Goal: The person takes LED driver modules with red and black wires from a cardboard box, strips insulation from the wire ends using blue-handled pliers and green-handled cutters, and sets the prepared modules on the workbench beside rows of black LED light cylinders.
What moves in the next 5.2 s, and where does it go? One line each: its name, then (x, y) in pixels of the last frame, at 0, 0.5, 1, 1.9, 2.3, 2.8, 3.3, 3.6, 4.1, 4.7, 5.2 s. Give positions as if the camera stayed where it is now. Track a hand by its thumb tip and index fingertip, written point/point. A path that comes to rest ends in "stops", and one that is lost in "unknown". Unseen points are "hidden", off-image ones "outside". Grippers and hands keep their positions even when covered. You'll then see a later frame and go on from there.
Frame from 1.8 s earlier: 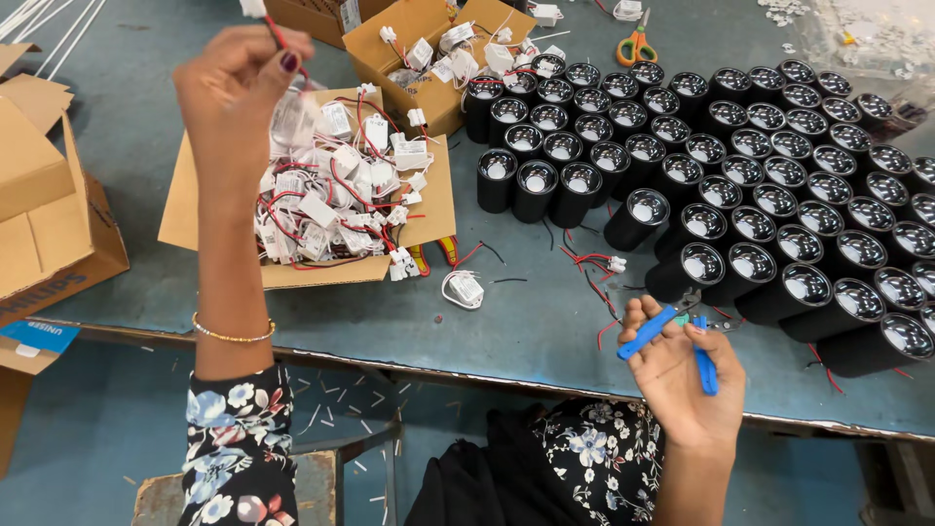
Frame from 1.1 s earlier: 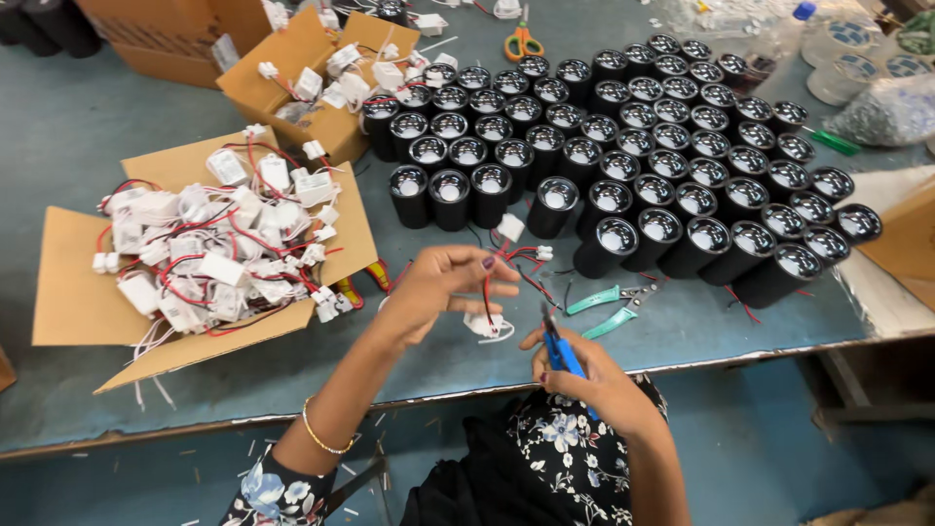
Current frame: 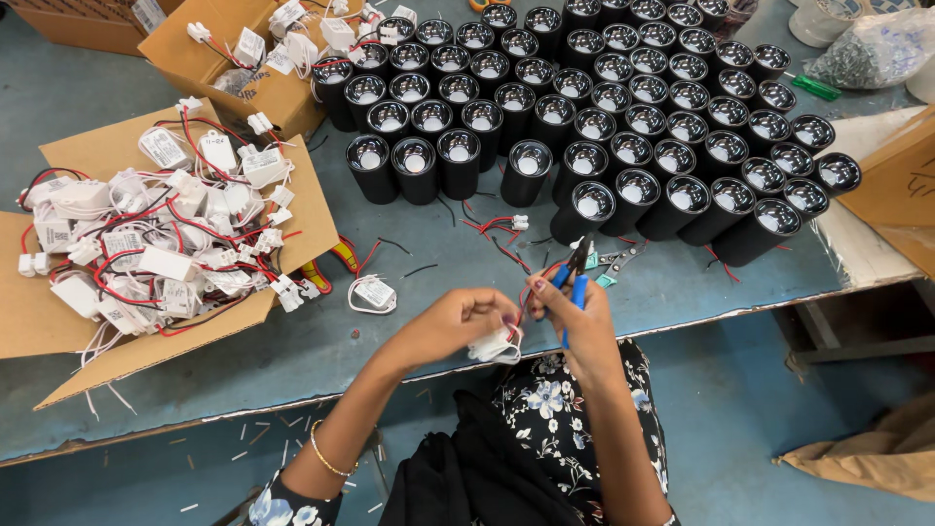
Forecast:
blue-handled pliers: (574, 275) (571, 279) (523, 321) (514, 331) (512, 337) (505, 339) (501, 329) (518, 318) (513, 276) (618, 347) (689, 355)
white LED driver module: (492, 345) (463, 324) (432, 322) (415, 332) (409, 336) (407, 334) (401, 340) (372, 335) (319, 324) (317, 316) (317, 316)
white connector with wire stubs: (570, 254) (557, 262) (544, 271) (532, 289) (535, 299) (528, 302) (518, 303) (502, 321) (507, 299) (512, 273) (512, 273)
left hand: (508, 314)/(517, 317) (497, 312)/(512, 306) (465, 297)/(482, 292) (447, 316)/(465, 311) (442, 309)/(459, 319) (428, 289)/(451, 326) (437, 316)/(449, 331) (387, 301)/(404, 312) (317, 314)/(309, 299) (160, 382)/(139, 347) outside
right hand: (539, 282)/(533, 283) (542, 285)/(533, 284) (509, 324)/(500, 347) (502, 334)/(500, 366) (499, 338)/(508, 376) (488, 343)/(507, 378) (482, 335)/(513, 363) (510, 303)/(510, 345) (491, 277)/(477, 278) (604, 331)/(584, 332) (674, 345)/(652, 352)

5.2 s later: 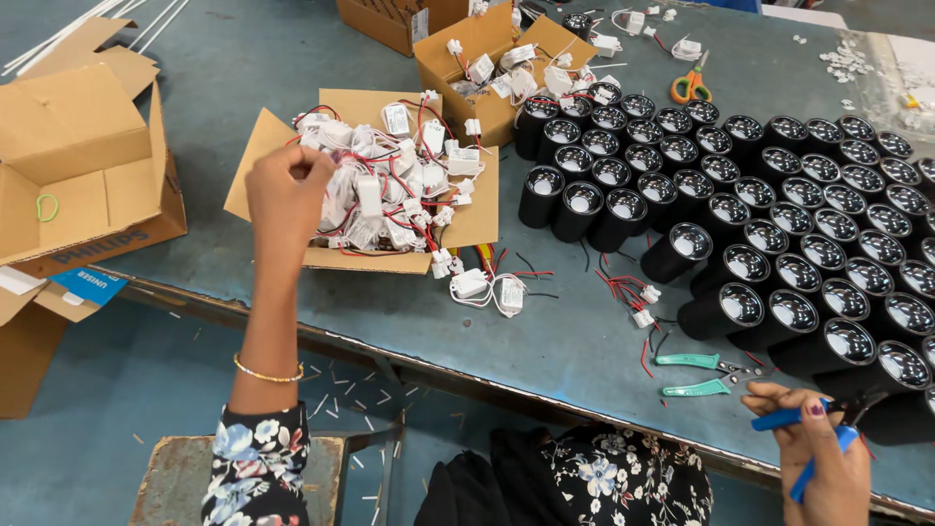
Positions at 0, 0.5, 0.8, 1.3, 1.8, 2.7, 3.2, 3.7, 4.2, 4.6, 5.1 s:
blue-handled pliers: (825, 418) (823, 411) (817, 400) (803, 387) (799, 381) (840, 418) (823, 417) (626, 376) (611, 374) (589, 380) (595, 382)
white LED driver module: hidden hidden hidden hidden hidden hidden (514, 148) (596, 291) (585, 301) (596, 312) (607, 313)
white LED driver module: (330, 136) (383, 158) (390, 149) (408, 113) (401, 112) hidden hidden hidden hidden hidden hidden
white connector with wire stubs: hidden hidden hidden hidden hidden hidden hidden (567, 348) (514, 345) hidden hidden
left hand: (327, 163)/(326, 166) (367, 106)/(367, 121) (371, 106)/(373, 118) (384, 64)/(386, 85) (369, 56)/(362, 62) (440, 161)/(444, 160) (494, 135)/(488, 129) (596, 309)/(619, 293) (557, 325)/(556, 327) (551, 339)/(563, 347) (569, 341)/(570, 342)
right hand: (813, 404)/(785, 406) (805, 398)/(782, 394) (802, 388)/(779, 385) (787, 382)/(761, 376) (785, 374)/(755, 370) (823, 411)/(794, 405) (808, 405)/(782, 396) (609, 377)/(593, 385) (592, 375)/(583, 386) (572, 379)/(564, 397) (577, 382)/(569, 399)

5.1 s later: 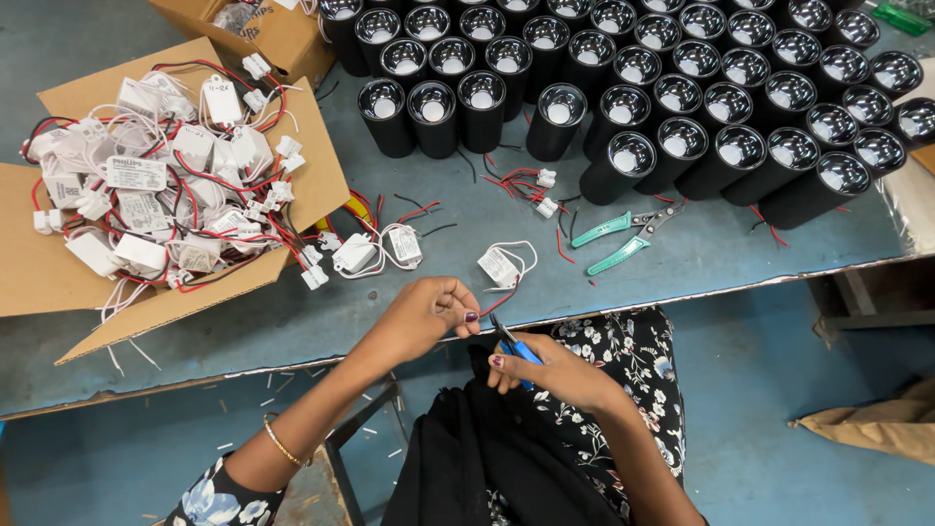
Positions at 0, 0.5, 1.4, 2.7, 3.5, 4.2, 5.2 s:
blue-handled pliers: (513, 348) (507, 347) (513, 340) (560, 305) (583, 306) (591, 305) (604, 333)
white LED driver module: (498, 266) (499, 267) (506, 263) (503, 266) (439, 232) (361, 206) (361, 206)
white connector with wire stubs: hidden hidden hidden (465, 215) (523, 125) stops
left hand: (470, 314)/(472, 314) (471, 319)/(474, 295) (481, 316)/(483, 287) (465, 189)/(451, 144) (427, 230)/(439, 215) (305, 213)/(305, 173) (213, 116)/(241, 119)
right hand: (493, 360)/(494, 375) (490, 360)/(484, 366) (494, 355)/(497, 367) (542, 311)/(536, 324) (567, 305)/(558, 319) (576, 304)/(566, 321) (593, 334)/(581, 347)

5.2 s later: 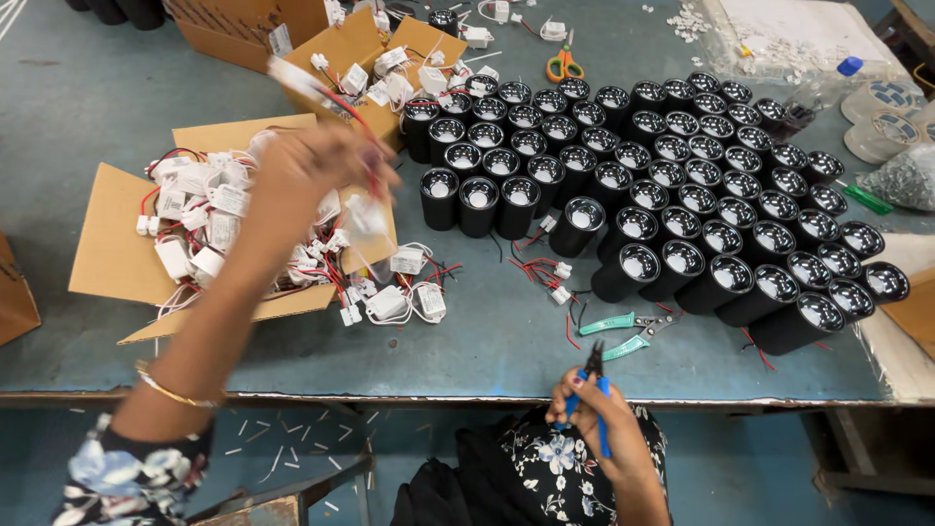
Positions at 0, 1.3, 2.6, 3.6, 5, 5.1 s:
blue-handled pliers: (590, 380) (545, 379) (528, 356) (574, 278) (578, 320) (579, 316)
white LED driver module: (365, 218) (477, 360) (464, 353) (440, 252) (425, 233) (425, 233)
white connector with wire stubs: (292, 76) (563, 358) (547, 340) hidden (554, 276) (554, 276)
left hand: (365, 160)/(377, 165) (518, 343)/(529, 355) (493, 331)/(499, 337) (418, 234)/(426, 224) (325, 162)/(318, 155) (287, 122)/(286, 115)
right hand: (581, 379)/(570, 390) (527, 385)/(520, 390) (512, 362)/(529, 384) (557, 269)/(541, 277) (563, 316)/(557, 321) (563, 314)/(556, 319)

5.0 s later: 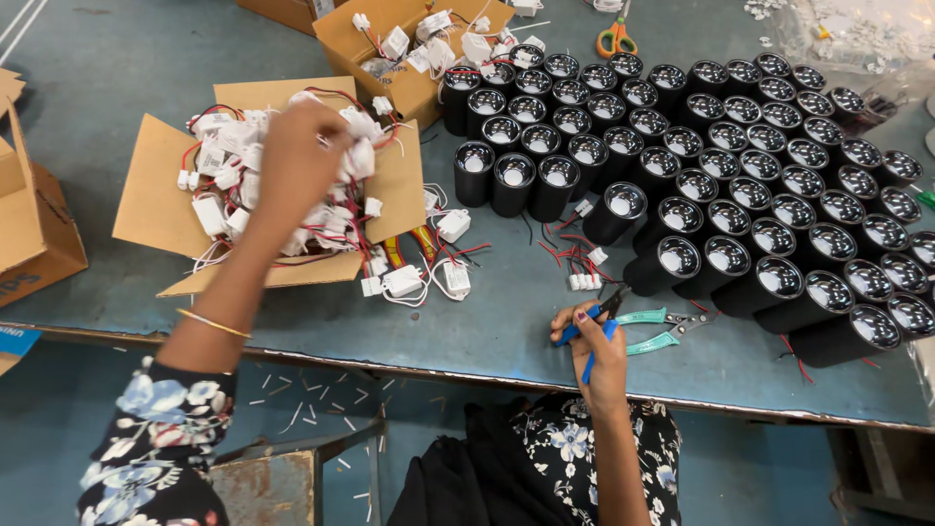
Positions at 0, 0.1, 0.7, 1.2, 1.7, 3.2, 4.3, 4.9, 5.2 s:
blue-handled pliers: (599, 321) (600, 317) (590, 310) (593, 312) (575, 323) (542, 335) (545, 337) (548, 345) (550, 345)
white LED driver module: hidden hidden hidden (321, 22) (505, 269) (493, 324) (486, 330) stops
white connector with wire stubs: hidden hidden hidden (277, 66) (507, 321) (550, 313) (545, 318) (546, 325) (550, 329)
left hand: (353, 139)/(347, 131) (317, 96)/(316, 88) (339, 96)/(317, 59) outside (495, 264)/(499, 252) (520, 299)/(531, 303) (515, 304)/(522, 312) (519, 309)/(528, 315) (522, 311)/(530, 318)
right hand: (583, 316)/(576, 320) (583, 313)/(576, 317) (577, 306)/(571, 312) (579, 310)/(571, 315) (568, 325)/(536, 307) (539, 328)/(513, 339) (526, 338)/(531, 362) (525, 355)/(520, 364) (530, 361)/(526, 367)

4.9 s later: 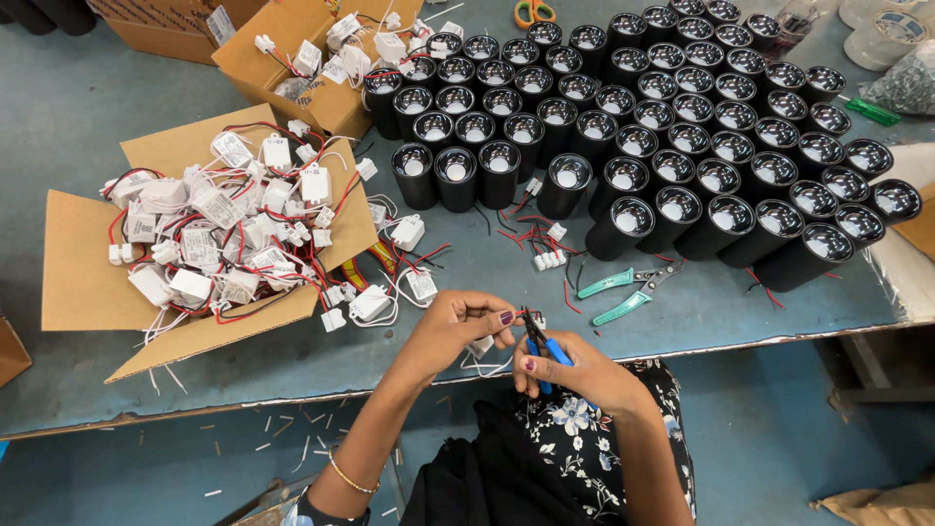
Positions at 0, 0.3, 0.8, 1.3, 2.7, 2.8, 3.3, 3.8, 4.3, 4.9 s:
blue-handled pliers: (542, 346) (544, 346) (544, 350) (538, 304) (574, 283) (573, 287) (578, 289) (581, 297) (581, 299) (577, 292)
white LED driver module: (479, 345) (481, 344) (484, 348) (478, 319) (438, 260) stops
white LED driver module: hidden hidden hidden hidden hidden hidden hidden (302, 193) (258, 191) (202, 201)
white connector with wire stubs: (536, 320) (540, 323) (542, 324) hidden (537, 255) stops
left hand: (506, 316)/(515, 319) (509, 318)/(518, 321) (512, 322)/(521, 324) (494, 291)/(504, 290) (412, 313)/(429, 292) (373, 301)/(382, 284) (352, 228)/(335, 210) (349, 224)/(341, 218) (190, 125)/(194, 125) (40, 40)/(65, 60)
right hand: (521, 364)/(518, 371) (528, 368)/(525, 373) (531, 379)/(519, 370) (516, 320)/(542, 334) (549, 277)/(554, 279) (549, 279)/(554, 281) (552, 285)/(557, 289) (557, 295)/(560, 300) (558, 296)/(561, 299) (552, 291)/(555, 292)

